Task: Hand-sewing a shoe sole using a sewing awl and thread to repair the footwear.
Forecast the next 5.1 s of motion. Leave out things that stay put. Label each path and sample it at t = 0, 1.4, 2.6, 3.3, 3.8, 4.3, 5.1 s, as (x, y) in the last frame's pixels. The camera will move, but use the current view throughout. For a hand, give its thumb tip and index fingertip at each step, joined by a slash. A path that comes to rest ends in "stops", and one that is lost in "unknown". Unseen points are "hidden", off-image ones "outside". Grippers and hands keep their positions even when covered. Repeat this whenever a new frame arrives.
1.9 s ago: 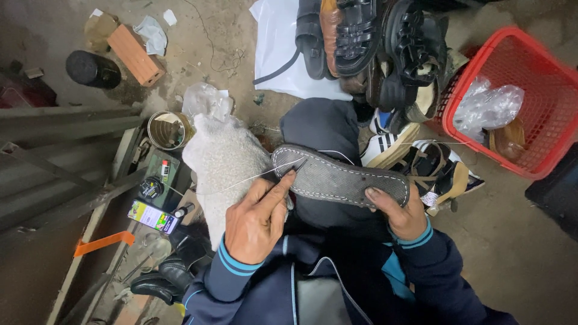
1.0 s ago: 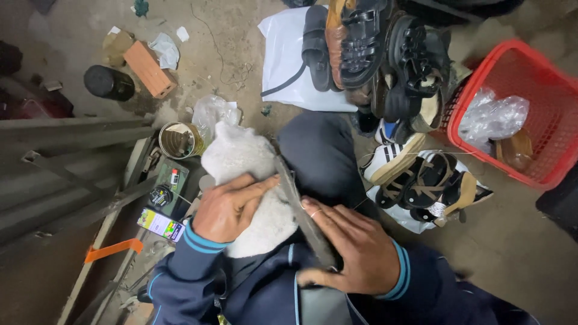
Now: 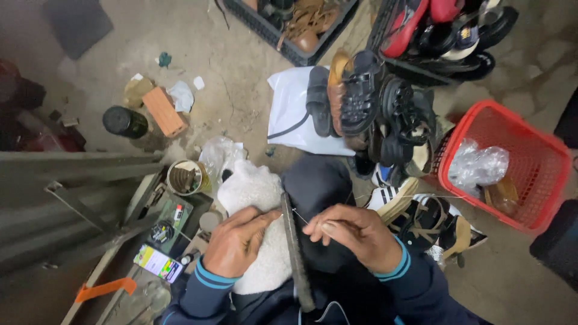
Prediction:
dark grey stitched shoe sole: (297, 252) (283, 254) (318, 234) (331, 229) (327, 227) (296, 239) (312, 237)
wooden-handled sewing awl: (264, 220) (227, 235) (285, 241) (285, 221) (270, 230) (114, 252) (284, 233)
white sewing thread: (302, 218) (265, 219) (292, 221) (298, 212) (291, 211) (236, 217) (264, 221)
left hand: (259, 235)/(278, 214) (255, 234)/(226, 245) (293, 255)/(289, 254) (282, 225)/(290, 215) (276, 238)/(285, 227) (113, 260)/(104, 256) (290, 236)/(294, 215)
right hand: (327, 227)/(316, 230) (307, 211)/(295, 202) (331, 263)/(324, 219) (352, 257)/(341, 224) (343, 259)/(336, 222) (325, 261)/(330, 215) (314, 314)/(321, 220)

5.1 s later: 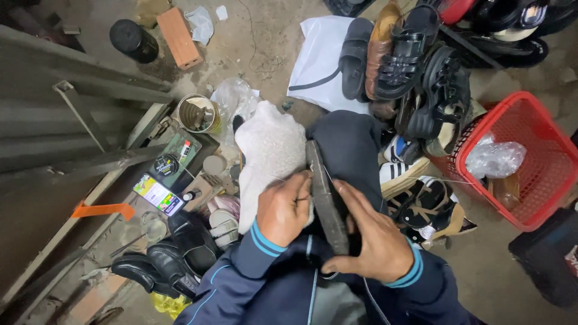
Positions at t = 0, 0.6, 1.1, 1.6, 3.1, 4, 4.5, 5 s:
dark grey stitched shoe sole: (327, 199) (345, 192) (361, 183) (361, 183) (318, 207) stops
wooden-handled sewing awl: (298, 191) (311, 185) (313, 176) (315, 175) (288, 175) (291, 176) (285, 180) (285, 180)
white sewing thread: (330, 177) (330, 177) (330, 177) (330, 177) (322, 171) (319, 174) stops
left hand: (303, 195)/(310, 174) (318, 182)/(322, 168) (316, 190)/(325, 174) (317, 188)/(330, 174) (302, 178)/(303, 176) (306, 173)/(302, 178) (300, 179)/(297, 179) (298, 183)/(298, 181)
right hand: (322, 273)/(338, 183) (340, 250)/(359, 194) (382, 201)/(375, 211) (380, 202)/(374, 211) (332, 176)/(331, 164) (329, 181)/(319, 164) (327, 173)/(319, 144) (328, 173)/(313, 143)

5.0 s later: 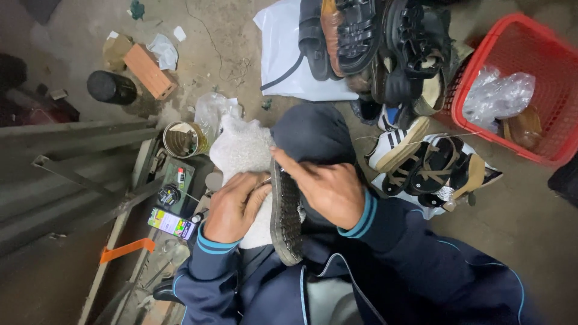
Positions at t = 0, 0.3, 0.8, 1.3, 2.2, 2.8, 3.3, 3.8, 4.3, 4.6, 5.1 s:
dark grey stitched shoe sole: (285, 210) (288, 208) (279, 207) (279, 207) (308, 188) (315, 182) (308, 185) (266, 207) (266, 207) (275, 202) (290, 194)
wooden-handled sewing awl: (258, 185) (259, 184) (230, 212) (254, 189) (270, 196) (275, 179) (183, 225) (163, 230) (262, 190) (270, 193) (283, 190)
white sewing thread: (284, 171) (289, 170) (288, 178) (288, 176) (283, 177) (284, 168) (216, 206) (268, 176) (287, 166) (296, 172) (252, 185)
left hand: (271, 185)/(272, 183) (276, 186)/(267, 188) (254, 207)/(233, 213) (269, 185)/(263, 168) (288, 191)/(293, 195) (292, 179)/(278, 172) (172, 224)/(180, 235) (170, 220)/(159, 209) (271, 186)/(273, 176) (285, 192)/(288, 178) (295, 188)/(296, 172)
right hand: (296, 169)/(269, 144) (300, 177)/(279, 149) (302, 182)/(292, 182) (309, 250)/(300, 197) (333, 214)/(312, 171) (343, 191)/(356, 204) (323, 205)/(339, 201) (396, 148)/(414, 133) (308, 171)/(307, 174) (378, 163)/(385, 194) (356, 231)/(336, 177)

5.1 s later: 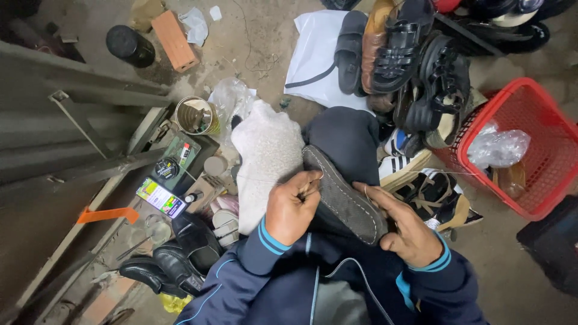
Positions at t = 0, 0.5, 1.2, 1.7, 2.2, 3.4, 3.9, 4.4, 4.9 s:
dark grey stitched shoe sole: (343, 196) (354, 190) (376, 179) (380, 176) (382, 175) (363, 192) (364, 212) (376, 249) (384, 318)
wooden-handled sewing awl: (303, 191) (305, 188) (287, 180) (304, 183) (301, 183) (253, 206) (253, 206) (253, 206) (257, 198)
left hand: (316, 191)/(320, 177) (315, 188)/(323, 172) (298, 184)/(304, 170) (325, 196)/(335, 176) (325, 192)/(337, 175) (336, 220)/(346, 200) (354, 142)/(372, 105) unknown
right hand: (380, 244)/(356, 189) (411, 216)/(383, 223) (379, 183)/(375, 194) (379, 188)/(370, 198) (380, 190)/(371, 199) (329, 215)/(346, 187) (330, 227)/(343, 196) (332, 252)/(346, 216) (337, 285)/(345, 260)

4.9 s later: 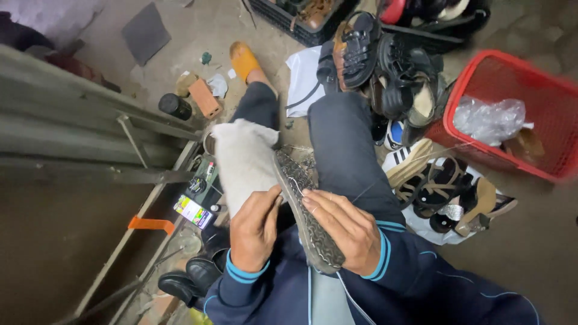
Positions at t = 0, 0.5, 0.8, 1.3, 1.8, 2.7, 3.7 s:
dark grey stitched shoe sole: (307, 209) (290, 206) (284, 175) (278, 162) (279, 161) (283, 166) (283, 164)
wooden-handled sewing awl: (267, 200) (270, 194) (275, 189) (277, 199) (270, 193) (272, 191) (263, 210)
white sewing thread: (294, 188) (294, 188) (294, 188) (294, 188) (289, 158) (290, 165) (299, 177)
left hand: (278, 205)/(281, 188) (269, 197)/(273, 183) (270, 175)/(275, 168) (267, 161)/(274, 158) (267, 164)/(270, 155) (275, 159)/(274, 166) (270, 182)/(260, 196)
right hand: (308, 230)/(305, 201) (301, 240)/(294, 196) (302, 206)/(288, 171) (310, 187)/(299, 164) (293, 147)/(290, 135) (296, 154)/(288, 154) (300, 164)/(306, 174)

